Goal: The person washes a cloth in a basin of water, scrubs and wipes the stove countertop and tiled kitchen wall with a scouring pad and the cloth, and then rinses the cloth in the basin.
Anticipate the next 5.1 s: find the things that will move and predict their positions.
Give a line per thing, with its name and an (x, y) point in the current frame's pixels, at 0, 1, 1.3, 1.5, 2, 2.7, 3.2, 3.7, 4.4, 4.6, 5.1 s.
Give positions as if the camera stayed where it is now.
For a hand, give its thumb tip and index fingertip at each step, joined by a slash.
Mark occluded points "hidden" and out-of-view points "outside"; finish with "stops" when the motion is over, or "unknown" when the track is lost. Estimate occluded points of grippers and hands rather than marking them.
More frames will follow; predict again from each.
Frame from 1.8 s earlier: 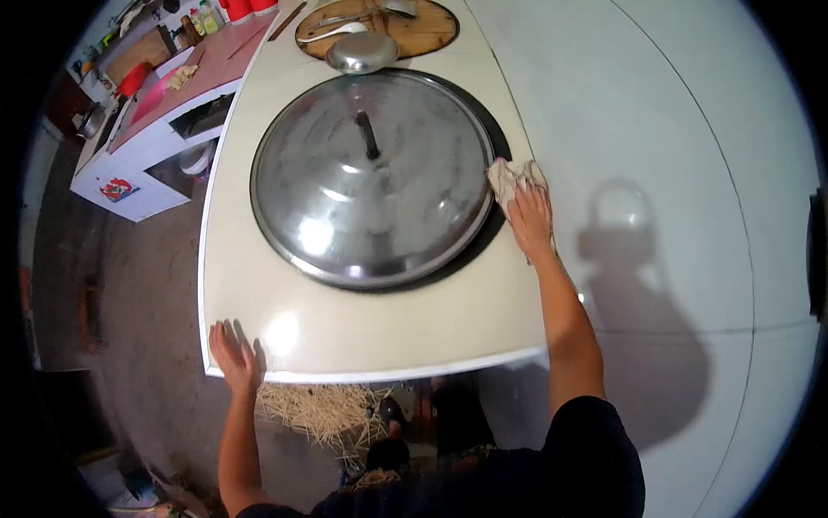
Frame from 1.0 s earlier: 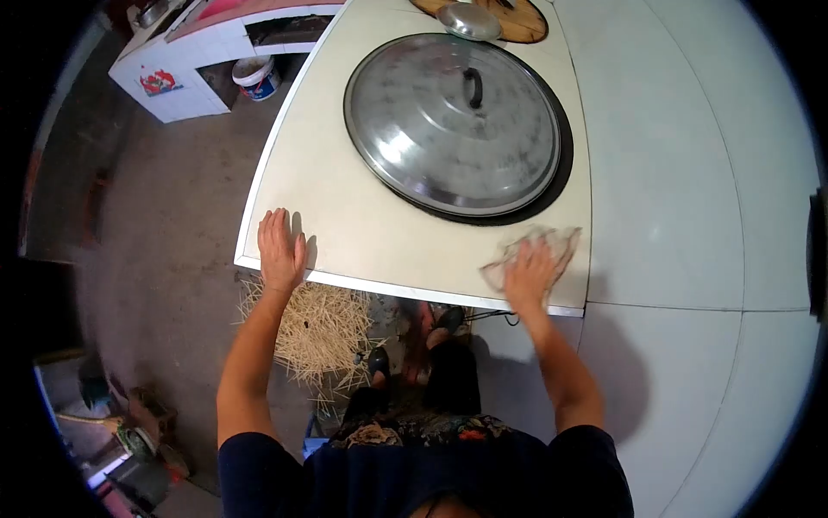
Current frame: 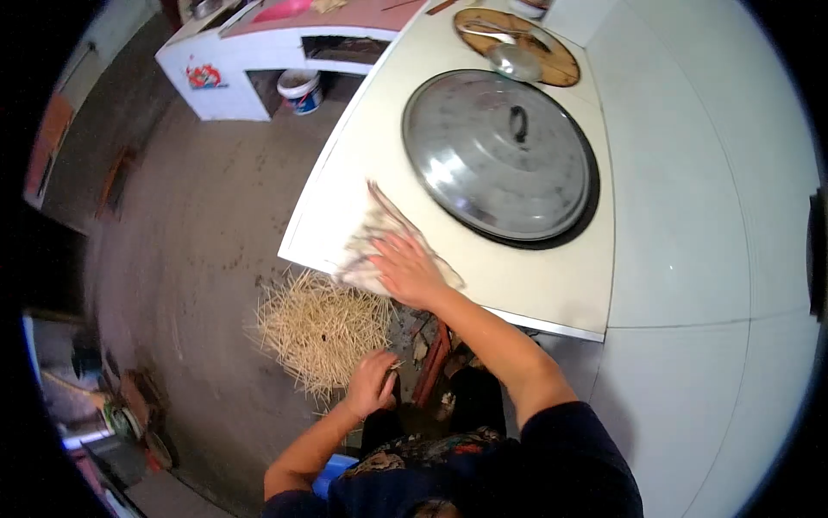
beige cleaning cloth with reddish trim: (388, 250) (395, 255) (486, 288) (589, 311) (586, 316) hidden hidden hidden hidden hidden hidden
left hand: (392, 375)/(395, 356) (342, 428)/(343, 410) (340, 425)/(343, 412) (346, 423)/(351, 408) (368, 423)/(375, 410) (477, 487)/(491, 484) (459, 472)/(466, 473) (486, 501)/(498, 498) outside/(544, 515) (533, 511)/(542, 503) outside
right hand: (382, 276)/(373, 253) (359, 286)/(355, 255) (484, 311)/(488, 288) (577, 325)/(591, 314) (578, 335)/(583, 330) unknown

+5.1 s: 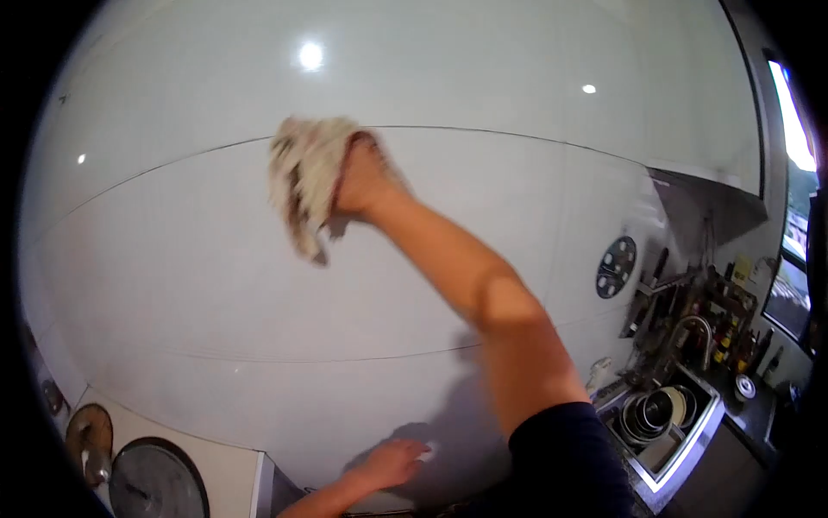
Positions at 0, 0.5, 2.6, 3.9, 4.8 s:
beige cleaning cloth with reddish trim: (310, 175) (627, 184) (629, 195) (555, 298) (523, 412)
left hand: (419, 465)/(427, 449) (423, 435)/(432, 421) (469, 309)/(489, 295) (473, 312)/(492, 292) (477, 308)/(495, 289)
right hand: (310, 179)/(306, 148) (615, 139)/(614, 134) (628, 176)/(621, 173) (533, 315)/(549, 288) (521, 392)/(535, 386)

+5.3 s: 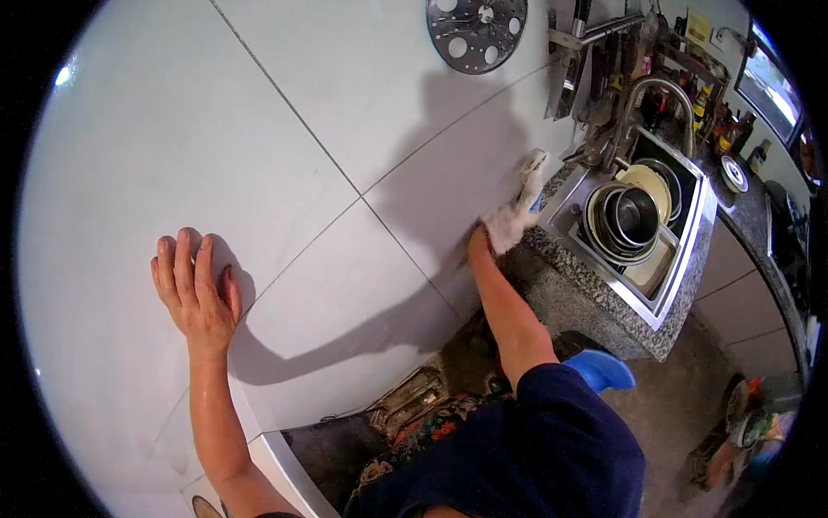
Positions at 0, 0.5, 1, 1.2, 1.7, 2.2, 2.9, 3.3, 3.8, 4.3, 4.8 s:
beige cleaning cloth with reddish trim: (507, 225) (492, 193) (395, 224) (340, 149) (389, 324) (240, 265) (218, 374) (365, 345) (252, 358) (321, 372) (336, 407)
left hand: (217, 267)/(202, 237) (220, 264)/(204, 236) (219, 273)/(207, 246) (223, 270)/(209, 245) (400, 392)/(384, 372) (433, 468)/(410, 462) (425, 483)/(405, 481) (452, 498)/(434, 496) (432, 515)/(417, 512) (475, 513)/(469, 512) (501, 500)/(492, 502)
right hand: (466, 223)/(479, 214) (454, 216)/(469, 199) (367, 267)/(370, 232) (331, 192)/(310, 149) (396, 330)/(379, 328) (271, 307)/(253, 294) (236, 369)/(229, 365) (377, 343)/(366, 341) (270, 354)/(260, 345) (335, 370)/(326, 371) (332, 406)/(329, 405)

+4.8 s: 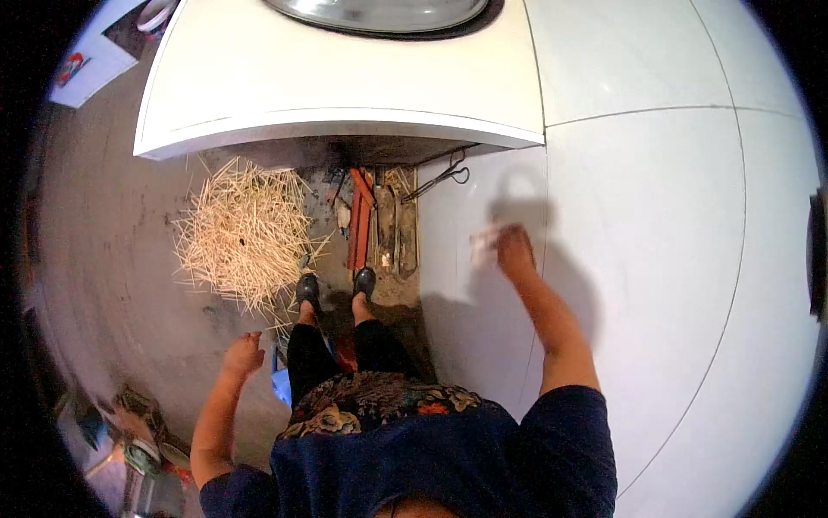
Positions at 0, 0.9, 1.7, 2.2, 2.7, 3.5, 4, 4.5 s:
beige cleaning cloth with reddish trim: (489, 245) (545, 175) (523, 167) (476, 163) (596, 154) (764, 432) (801, 298) hidden
left hand: (261, 353)/(258, 334) (290, 345)/(290, 331) (269, 355)/(267, 341) (294, 353)/(290, 337) (290, 337)/(286, 324) (289, 318)/(295, 305) (300, 317)/(302, 303) (323, 312)/(321, 301)
right hand: (495, 246)/(495, 236) (556, 193)/(556, 189) (529, 184)/(529, 167) (484, 170)/(483, 157) (608, 176)/(609, 159) unknown

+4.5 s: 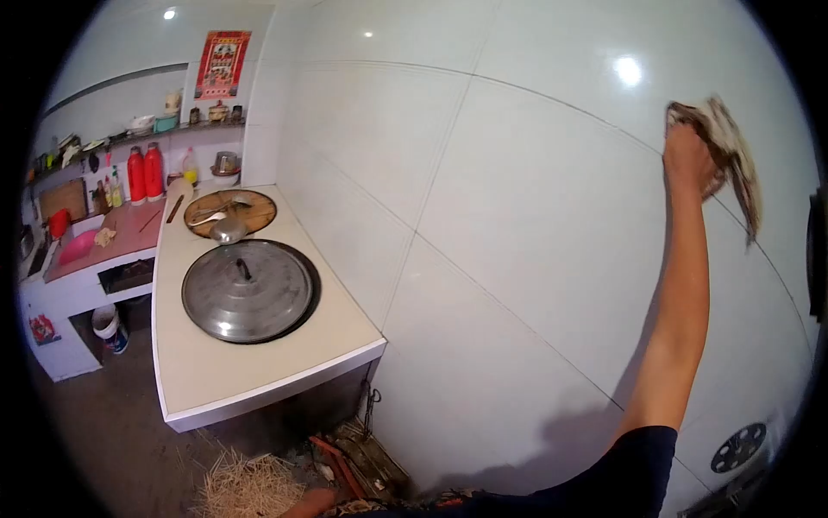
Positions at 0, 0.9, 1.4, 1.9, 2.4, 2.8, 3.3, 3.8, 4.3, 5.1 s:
beige cleaning cloth with reddish trim: (722, 145) (312, 365) (234, 386) (180, 400) (165, 377) (163, 351) (162, 354) (125, 334) (59, 243) (73, 281)
left hand: (333, 502)/(329, 498) outside outside unknown
right hand: (672, 117)/(692, 117) (308, 342)/(302, 340) (235, 388)/(233, 373) (182, 412)/(178, 394) (161, 385)/(166, 368) (158, 360)/(166, 344) (162, 365)/(163, 352) (124, 332)/(128, 328) (58, 249)/(59, 245) (80, 275)/(80, 272)

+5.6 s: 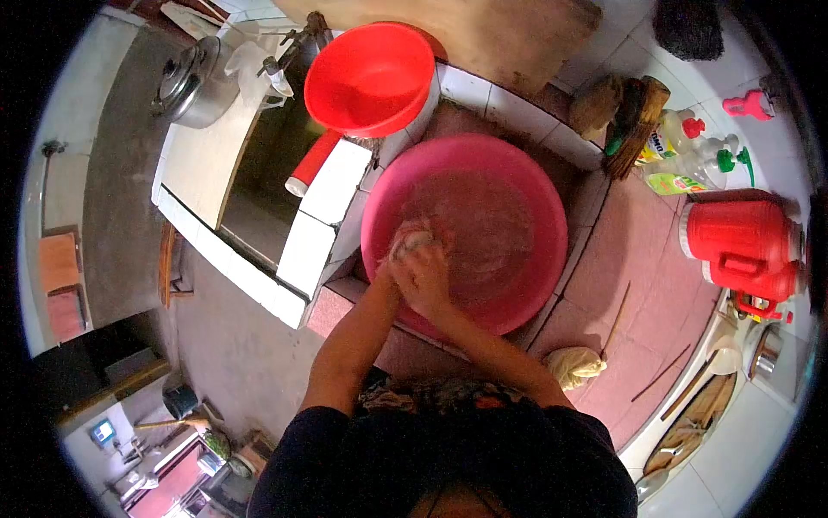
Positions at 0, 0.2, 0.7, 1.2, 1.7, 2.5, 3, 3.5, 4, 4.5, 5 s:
beige cleaning cloth with reddish trim: (413, 242) (437, 238) (443, 251) (444, 243) (446, 178) (518, 152) (433, 246) (444, 190) (466, 236) (465, 238) (442, 264)
left hand: (433, 245)/(436, 232) (437, 239)/(447, 231) (433, 251)/(428, 248) (443, 250)/(452, 251) (385, 272)/(362, 257) (379, 263)/(360, 249) (384, 245)/(372, 237) (405, 246)/(387, 227) (386, 275)/(356, 253) (387, 271)/(359, 253) (442, 279)/(438, 241)
right hand: (399, 262)/(404, 250) (434, 225)/(440, 215) (455, 241)/(457, 230) (453, 237)/(457, 228) (437, 170)/(437, 162) (506, 194)/(498, 182) (397, 226)/(394, 219) (419, 197)/(415, 191) (477, 244)/(482, 238) (481, 256)/(485, 224) (443, 271)/(446, 251)

